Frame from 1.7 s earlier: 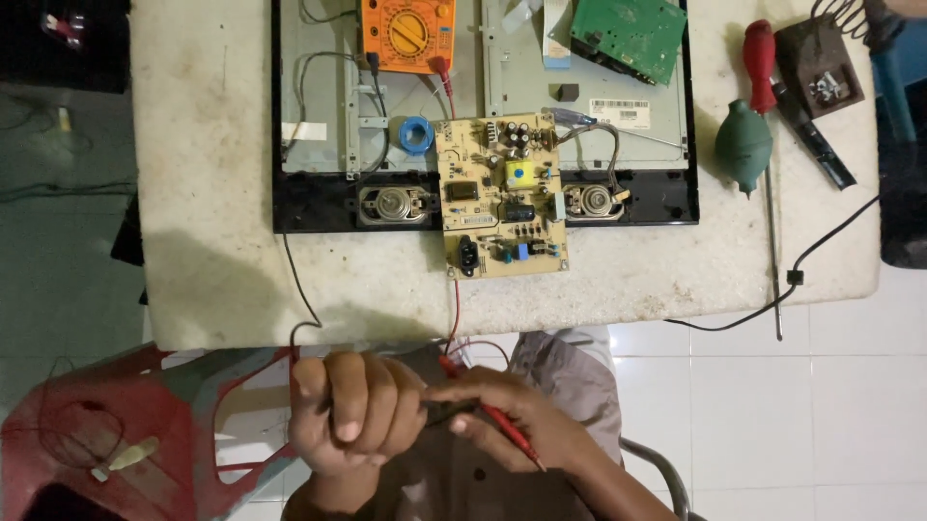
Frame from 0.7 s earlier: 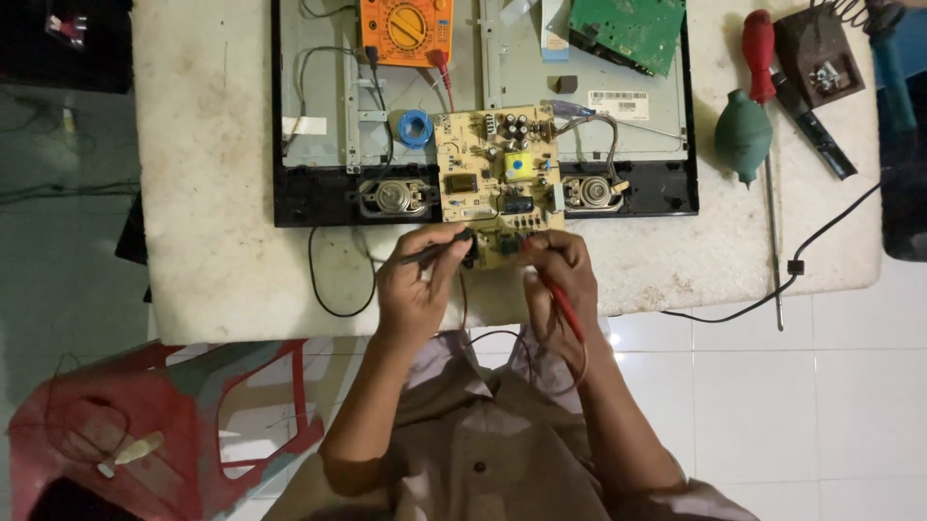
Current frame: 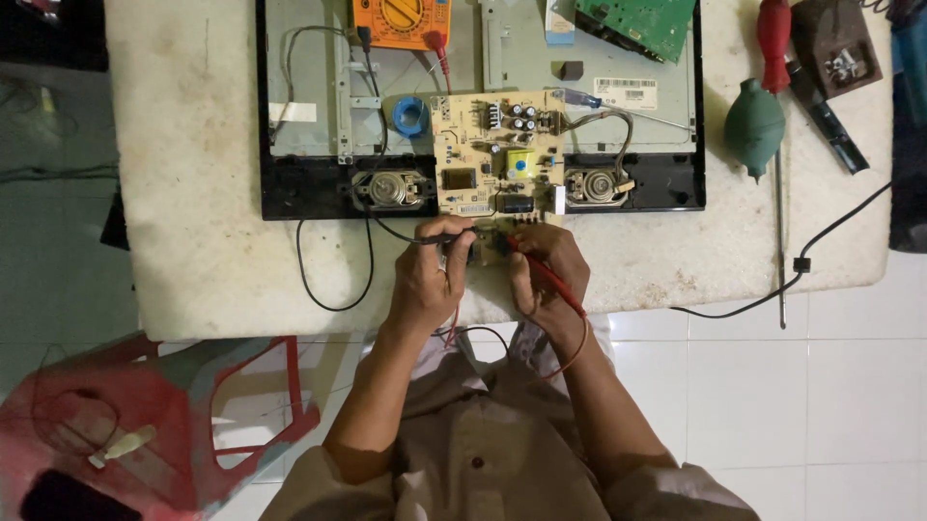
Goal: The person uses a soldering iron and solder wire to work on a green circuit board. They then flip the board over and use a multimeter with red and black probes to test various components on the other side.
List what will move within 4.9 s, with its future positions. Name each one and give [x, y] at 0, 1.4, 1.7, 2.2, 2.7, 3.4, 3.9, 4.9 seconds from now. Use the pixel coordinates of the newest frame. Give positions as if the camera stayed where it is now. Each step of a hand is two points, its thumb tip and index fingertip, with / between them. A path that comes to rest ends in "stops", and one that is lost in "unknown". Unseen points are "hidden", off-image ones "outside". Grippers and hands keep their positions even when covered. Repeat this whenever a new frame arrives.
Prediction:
red multimeter probe: [552, 279] [552, 272] [578, 276] [584, 276] [577, 279] [570, 272] [585, 271] [579, 261]
black multimeter probe: [442, 237] [452, 238] [452, 225] [549, 167] [549, 163] [537, 160] [537, 160] [540, 187]
left hand: [470, 235]/[459, 228] [477, 240]/[469, 235] [478, 223]/[472, 219] [556, 182]/[557, 169] [553, 178]/[555, 171] [545, 179]/[548, 169] [550, 178]/[549, 165] [553, 201]/[555, 190]
right hand: [517, 252]/[522, 250] [517, 247]/[517, 245] [545, 238]/[551, 237] [559, 236]/[564, 238] [552, 237]/[557, 234] [547, 243]/[553, 235] [560, 238]/[569, 237] [558, 227]/[563, 231]

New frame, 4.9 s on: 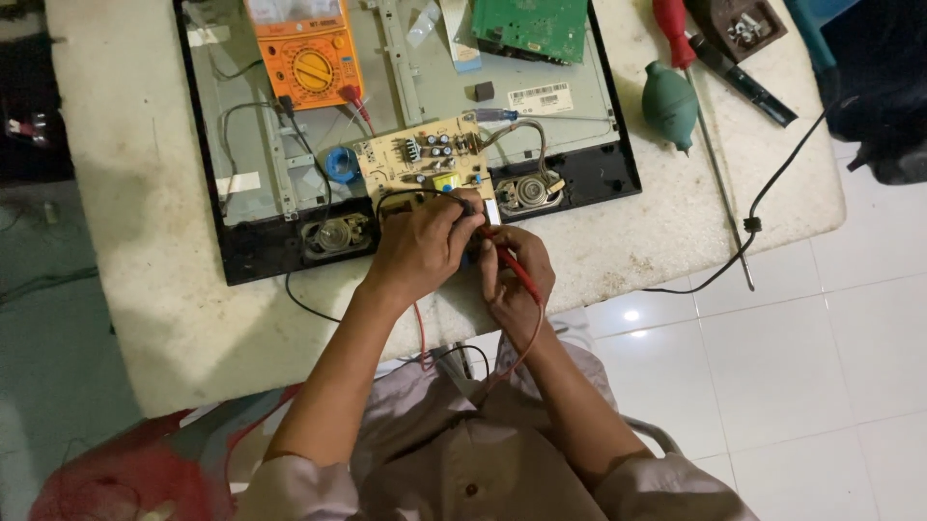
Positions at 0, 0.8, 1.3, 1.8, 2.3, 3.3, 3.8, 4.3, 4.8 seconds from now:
red multimeter probe: [514, 265] [529, 263] [533, 265] [577, 261] [574, 262] [518, 253] stops
black multimeter probe: [462, 204] [432, 202] [390, 248] [389, 247] [391, 248] [416, 252] stops
left hand: [475, 214]/[478, 203] [474, 215]/[473, 205] [408, 240]/[399, 236] [409, 239]/[399, 232] [408, 244]/[399, 235] [432, 251]/[423, 250] [431, 247]/[424, 248] stops
right hand: [487, 237]/[493, 240] [507, 239]/[512, 232] [513, 246]/[522, 237] [563, 243]/[569, 237] [557, 243]/[564, 235] [486, 245]/[497, 240] stops

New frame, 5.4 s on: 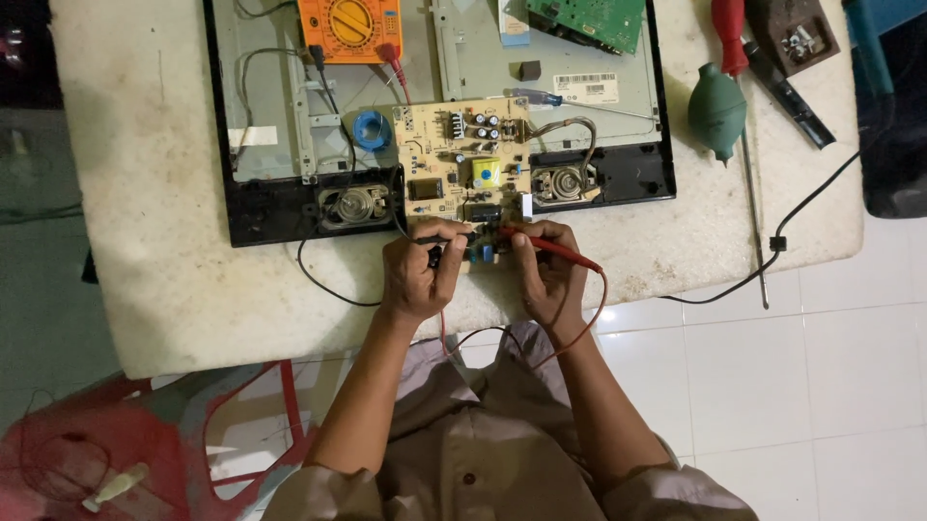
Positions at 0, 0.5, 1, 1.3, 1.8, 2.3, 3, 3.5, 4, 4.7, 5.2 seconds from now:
red multimeter probe: [550, 246] [551, 249] [551, 252] [554, 251] [562, 252] [560, 250] [558, 249] [565, 246] [559, 246] [556, 249] [570, 252]
right hand: [518, 236]/[527, 230] [520, 235]/[531, 230] [519, 236]/[529, 233] [519, 239]/[530, 235] [530, 238]/[541, 236] [527, 235]/[537, 236] [529, 236]/[538, 236] [531, 235]/[539, 232] [527, 235]/[535, 233] [529, 237]/[536, 234] [538, 238]/[546, 238]

